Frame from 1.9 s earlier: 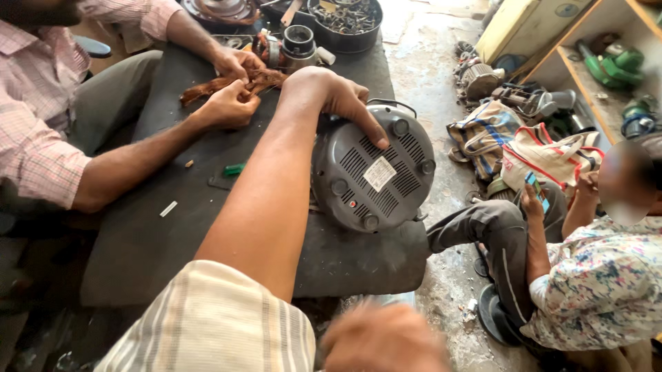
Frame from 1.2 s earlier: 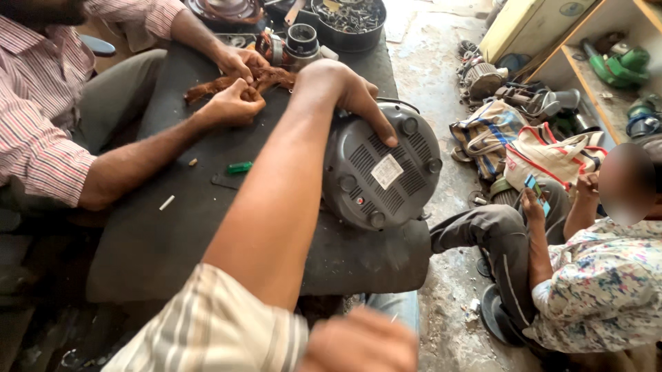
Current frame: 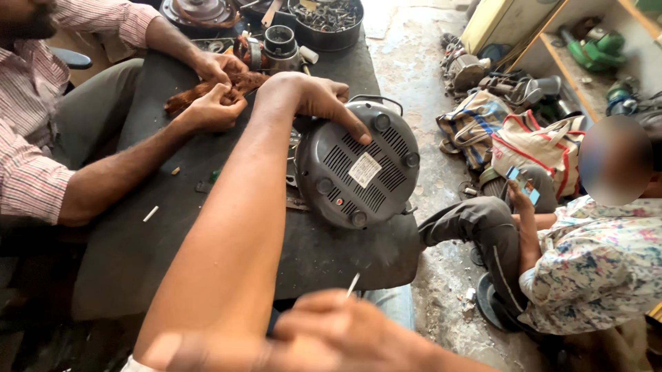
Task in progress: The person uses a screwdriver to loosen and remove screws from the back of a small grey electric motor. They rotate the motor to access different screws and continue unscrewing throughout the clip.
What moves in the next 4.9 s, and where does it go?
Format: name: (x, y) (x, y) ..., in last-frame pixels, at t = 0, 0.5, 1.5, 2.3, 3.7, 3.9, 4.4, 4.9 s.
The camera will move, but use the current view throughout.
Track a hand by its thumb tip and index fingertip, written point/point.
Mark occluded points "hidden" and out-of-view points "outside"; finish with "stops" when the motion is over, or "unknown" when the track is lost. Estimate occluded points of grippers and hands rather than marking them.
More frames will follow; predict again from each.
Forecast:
grey round electric motor housing: (358, 164) (358, 165) (358, 165) (354, 183) (352, 172) stops
short yellow-handled screwdriver: (350, 291) (325, 347) (319, 314) (431, 166) (377, 118) hidden hidden hidden
left hand: (362, 142)/(344, 98) (356, 137)/(340, 93) (357, 145)/(356, 93) (376, 168)/(372, 116) (378, 153)/(375, 103) (375, 153)/(372, 105) (375, 150)/(371, 103) (381, 151)/(377, 104)
right hand: outside/(230, 342) outside/(250, 357) (316, 315)/(299, 303) (429, 176)/(458, 159) (402, 155)/(381, 114) (401, 144)/(378, 103) (379, 145)/(371, 113) (381, 143)/(376, 112)

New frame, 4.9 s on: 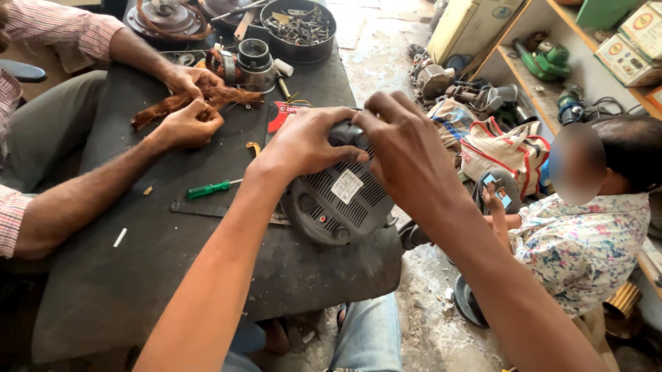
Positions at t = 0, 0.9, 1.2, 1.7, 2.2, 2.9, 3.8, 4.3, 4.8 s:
short yellow-handled screwdriver: hidden hidden (365, 129) (366, 129) (370, 125) (350, 121) (417, 171) (381, 134) (373, 131)
left hand: (363, 161)/(357, 114) (366, 160)/(338, 113) (362, 157)/(348, 111) (362, 156)/(350, 111) (362, 157)/(347, 110) (361, 157)/(344, 110) stops
right hand: (364, 154)/(358, 124) (373, 131)/(375, 122) (363, 143)/(362, 113) (364, 141)/(364, 112) (367, 136)/(370, 111) (375, 148)/(352, 115) (409, 175)/(417, 160) (373, 136)/(377, 122) (366, 134)/(366, 119)

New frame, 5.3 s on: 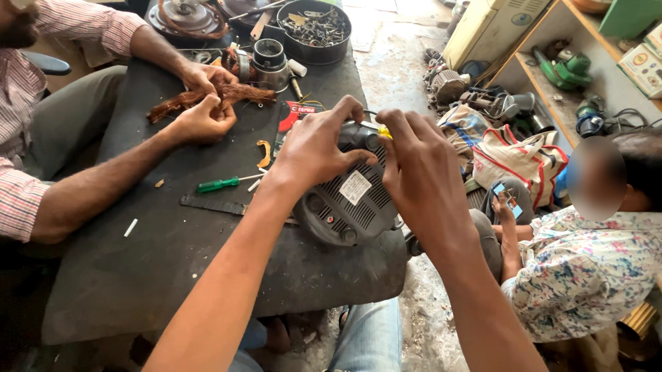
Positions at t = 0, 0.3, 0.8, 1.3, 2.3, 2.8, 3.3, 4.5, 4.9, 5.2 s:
grey round electric motor housing: (349, 184) (348, 183) (348, 185) (348, 184) (345, 188) (343, 183) (333, 174) stops
short yellow-handled screwdriver: (384, 132) (383, 137) (376, 133) (380, 128) (404, 184) (328, 207) (304, 203) (310, 208) (308, 205) (293, 199)
left hand: (374, 163)/(355, 116) (374, 161)/(355, 114) (370, 159)/(357, 115) (373, 162)/(354, 115) (371, 165)/(350, 123) (283, 196)/(279, 139) (302, 210)/(272, 158) stops
right hand: (388, 143)/(382, 118) (382, 143)/(379, 127) (376, 140)/(365, 120) (376, 129)/(382, 108) (418, 192)/(430, 165) (339, 214)/(347, 196) (315, 208)/(318, 190) (324, 213)/(326, 198) (320, 209)/(319, 196) (305, 202)/(308, 191)

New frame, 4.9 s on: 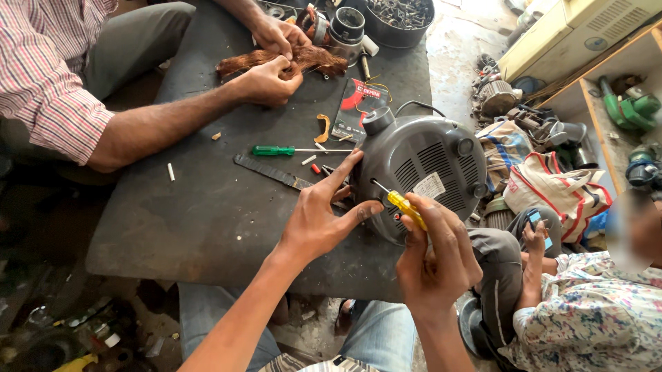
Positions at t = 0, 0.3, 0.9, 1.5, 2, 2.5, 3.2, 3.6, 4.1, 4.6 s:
short yellow-handled screwdriver: (402, 205) (395, 196) (386, 186) (384, 184) (385, 192) (401, 194) (389, 198) (399, 197) (392, 205) (398, 195)
right hand: (413, 212)/(420, 199) (410, 203)/(412, 192) (420, 207)/(422, 201) (421, 190)/(433, 170) (420, 193)/(435, 173) (414, 192)/(434, 189) (404, 209)/(407, 194) (420, 212)/(416, 182) (407, 213)/(406, 189) (417, 206)/(416, 179)

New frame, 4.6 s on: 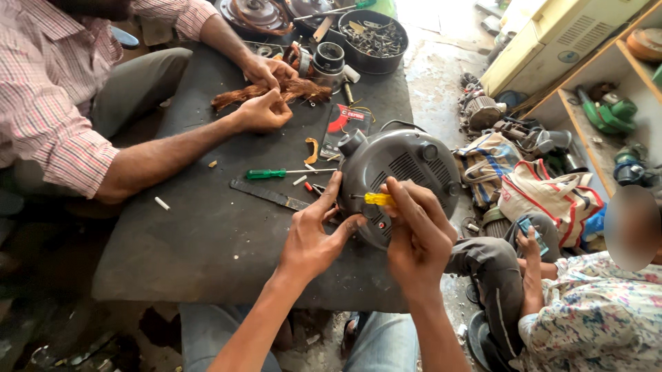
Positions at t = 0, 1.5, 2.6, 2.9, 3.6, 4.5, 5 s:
short yellow-handled screwdriver: (376, 199) (370, 204) (374, 196) (376, 199) (383, 202) (446, 279) (429, 273)
left hand: (364, 221)/(334, 169) (366, 220)/(339, 170) (365, 220)/(347, 196) (363, 220)/(347, 194) (366, 221)/(350, 196) (370, 221)/(357, 197) (376, 217)/(362, 192)
right hand: (395, 209)/(389, 183) (387, 211)/(382, 194) (381, 211)/(385, 187) (381, 211)/(387, 184) (391, 206)/(399, 184) (463, 287)/(472, 274) (446, 286)/(454, 274)

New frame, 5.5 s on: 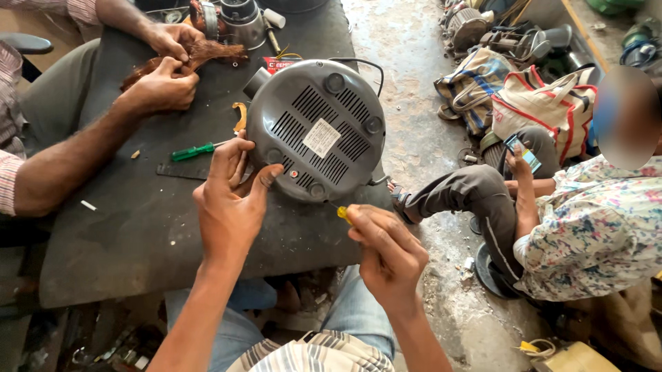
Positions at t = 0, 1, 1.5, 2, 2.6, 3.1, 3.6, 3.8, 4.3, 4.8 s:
grey round electric motor housing: (316, 130) (311, 136) (311, 136) (311, 136) (311, 136) (305, 115) (305, 119) stops
short yellow-handled screwdriver: (343, 214) (275, 221) (249, 224) (209, 199) stops
long green-handled screwdriver: (162, 150) (162, 150) (173, 156) (142, 260) (402, 314) (418, 297) (368, 279) (357, 286) (361, 274) (393, 265)
left hand: (279, 167)/(251, 145) (218, 163)/(199, 141) (167, 162)/(163, 157) (145, 274)/(141, 271) (298, 240)/(284, 192) (326, 197)/(327, 151) (317, 200)/(327, 149) (314, 199)/(328, 151) stops
right hand: (363, 224)/(354, 211) (331, 279)/(336, 254) (249, 240)/(252, 237) (178, 261)/(175, 237) (407, 323)/(422, 302) (421, 308)/(434, 290) (419, 327)/(420, 304) (434, 367)/(440, 333) (459, 336)/(447, 339) (492, 346)/(491, 325)

